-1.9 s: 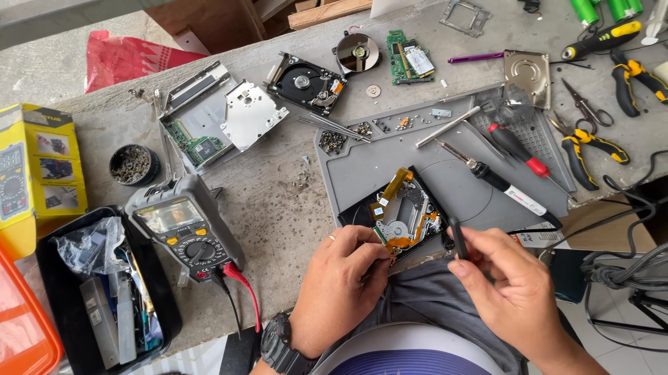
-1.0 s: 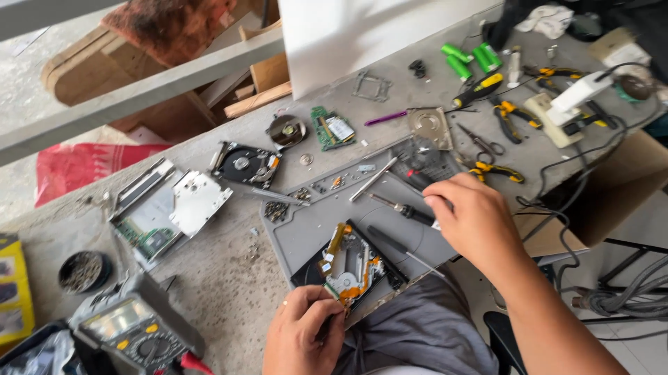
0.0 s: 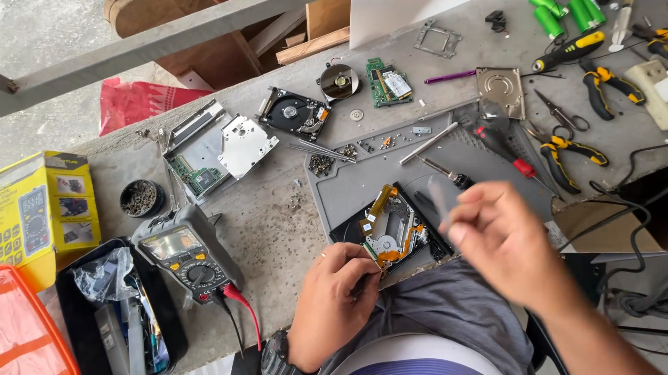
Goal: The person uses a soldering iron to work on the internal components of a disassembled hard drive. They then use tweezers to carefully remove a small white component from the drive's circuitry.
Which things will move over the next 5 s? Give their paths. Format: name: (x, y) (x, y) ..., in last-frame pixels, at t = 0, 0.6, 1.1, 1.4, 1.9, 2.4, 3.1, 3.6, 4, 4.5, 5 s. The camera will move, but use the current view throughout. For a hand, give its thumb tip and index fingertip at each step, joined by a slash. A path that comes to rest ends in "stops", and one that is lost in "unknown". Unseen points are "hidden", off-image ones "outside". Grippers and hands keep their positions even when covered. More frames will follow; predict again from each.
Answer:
metal tweezers: (439, 203) (412, 288) (412, 286) (411, 284) (410, 283) (413, 285) (411, 282) (410, 282) (411, 281) (429, 293) (442, 266)
opened black drive with ribbon cable: (389, 229) (387, 232) (388, 232) (388, 232) (388, 231) (388, 231) (385, 228) (374, 231) (380, 230) stops
left hand: (375, 274)/(375, 272) (373, 275)/(375, 275) (374, 276)/(375, 274) (375, 274)/(375, 274) (375, 273)/(375, 275) (376, 275)/(377, 273) (352, 271)/(368, 267) (344, 284)/(353, 272) (352, 295)/(347, 301) (356, 290)/(348, 295) (357, 295)/(354, 294)
right hand: (455, 232)/(462, 204) (422, 298)/(419, 302) (420, 296)/(414, 296) (417, 292)/(414, 298) (410, 287)/(416, 297) (409, 285)/(420, 293) (413, 285)/(426, 293) (411, 286)/(424, 293) (411, 284)/(425, 293) (421, 297)/(422, 290) (432, 273)/(429, 265)

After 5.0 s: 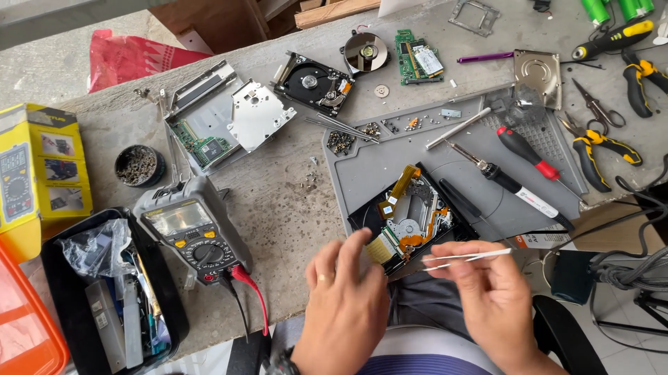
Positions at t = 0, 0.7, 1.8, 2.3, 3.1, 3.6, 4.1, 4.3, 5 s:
metal tweezers: (469, 257) (451, 266) (448, 267) (456, 259) (454, 254) (452, 260) (454, 260) (446, 266) (455, 263)
left hand: (376, 282)/(373, 281) (369, 284)/(374, 281) (377, 280)/(377, 272) (387, 283)/(397, 263) stops
right hand: (459, 264)/(453, 255) (437, 266)/(446, 266) (435, 270)/(440, 263) (443, 261)/(453, 252) (438, 256)/(449, 251) (440, 261)/(445, 264) (443, 259)/(449, 261) (438, 267)/(441, 268) (445, 265)/(440, 253)

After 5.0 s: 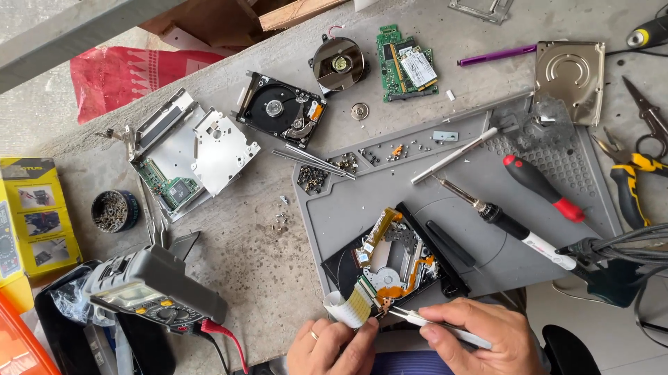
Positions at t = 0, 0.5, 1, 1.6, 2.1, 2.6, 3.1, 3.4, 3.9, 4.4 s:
metal tweezers: (438, 326) (434, 329) (433, 325) (437, 315) (433, 311) (437, 310) (440, 320) (442, 313) stops
left hand: (362, 328)/(373, 317) (364, 334)/(373, 318) (371, 334)/(374, 318) (383, 320)/(375, 316) (384, 321)/(376, 315) (385, 321)/(375, 319) (385, 321)/(376, 322) (382, 321)/(375, 327) (384, 320)/(374, 318) (388, 320)/(369, 332)
right hand: (426, 328)/(423, 311) (425, 336)/(417, 317) (426, 332)/(418, 312) (436, 321)/(428, 306) (432, 314)/(426, 305) (435, 310)/(428, 304) (435, 321)/(430, 312) (441, 317)/(434, 300) (437, 317)/(431, 305) (442, 316)/(437, 305)

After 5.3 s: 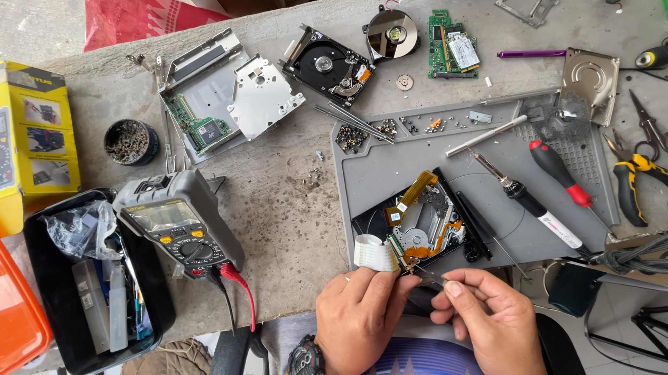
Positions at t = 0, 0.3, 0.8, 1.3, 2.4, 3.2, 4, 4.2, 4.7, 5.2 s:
metal tweezers: (451, 285) (452, 286) (450, 287) (443, 286) (480, 302) (451, 302) (480, 257) (479, 253) (501, 269) (495, 253)
opened black drive with ribbon cable: (419, 222) (420, 222) (424, 221) (424, 222) (437, 227) (441, 229) (435, 235) stops
tiny copper-coloured circuit component: (409, 267) (409, 267) (409, 267) (409, 267) (409, 267) (412, 265) (421, 259) (423, 257) (429, 252) (420, 249)
left hand: (414, 276)/(393, 285) (414, 277)/(392, 283) (413, 276)/(393, 282) (409, 277)/(395, 276) (405, 272)/(393, 280) (406, 273)/(396, 278) (405, 294)/(397, 295) (400, 302)/(393, 304) (419, 268)/(416, 249) (419, 252)/(422, 263)
right hand: (450, 286)/(443, 280) (451, 286)/(443, 277) (445, 291)/(436, 280) (442, 291)/(438, 279) (459, 297)/(469, 290) (432, 296)/(442, 298) (461, 259)/(471, 258) (462, 254)/(473, 254) (469, 271)/(491, 268) (466, 249)/(477, 252)

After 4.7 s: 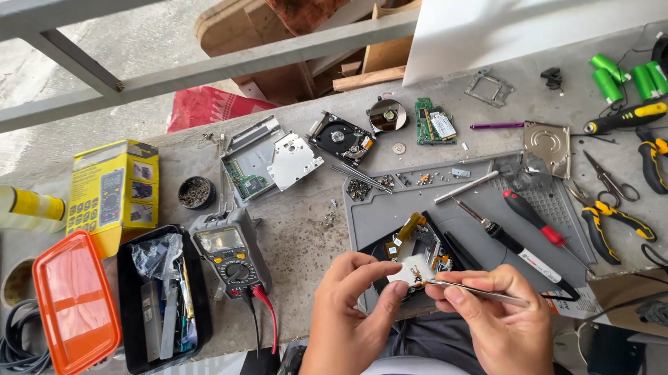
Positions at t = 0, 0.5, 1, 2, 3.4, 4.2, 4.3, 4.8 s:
metal tweezers: (478, 292) (471, 278) (470, 279) (483, 284) (466, 315) (449, 317) (453, 317) (446, 319)
opened black drive with ribbon cable: (414, 250) (414, 250) (414, 250) (414, 250) (414, 250) (403, 256) stops
tiny copper-coloured circuit component: (416, 276) (408, 272) (406, 273) hidden (300, 209) stops
left hand: (402, 282)/(401, 268) (407, 275)/(410, 284) (406, 275)/(405, 286) (304, 201)/(304, 204) (369, 312)/(383, 273) (386, 297)/(372, 299) (383, 296)/(387, 278) (379, 300)/(385, 286)
right hand: (452, 294)/(469, 291) (447, 275)/(457, 278) (442, 276)/(454, 277) (460, 286)/(474, 283) (452, 319)/(460, 309) (434, 319)/(443, 309) (436, 318)/(445, 308) (431, 316)/(440, 311)

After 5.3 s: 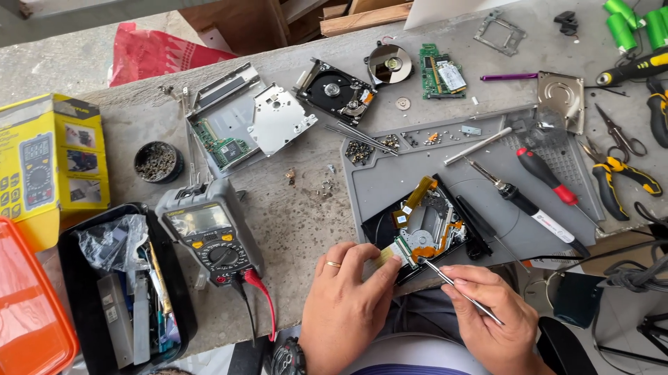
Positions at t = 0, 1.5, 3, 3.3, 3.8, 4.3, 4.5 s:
metal tweezers: (463, 293) (440, 302) (454, 278) (457, 284) (436, 283) stops
right hand: (445, 291)/(458, 287) (425, 291)/(437, 291) (443, 277)/(451, 279) (444, 288)/(457, 288) (431, 288)/(432, 279) stops

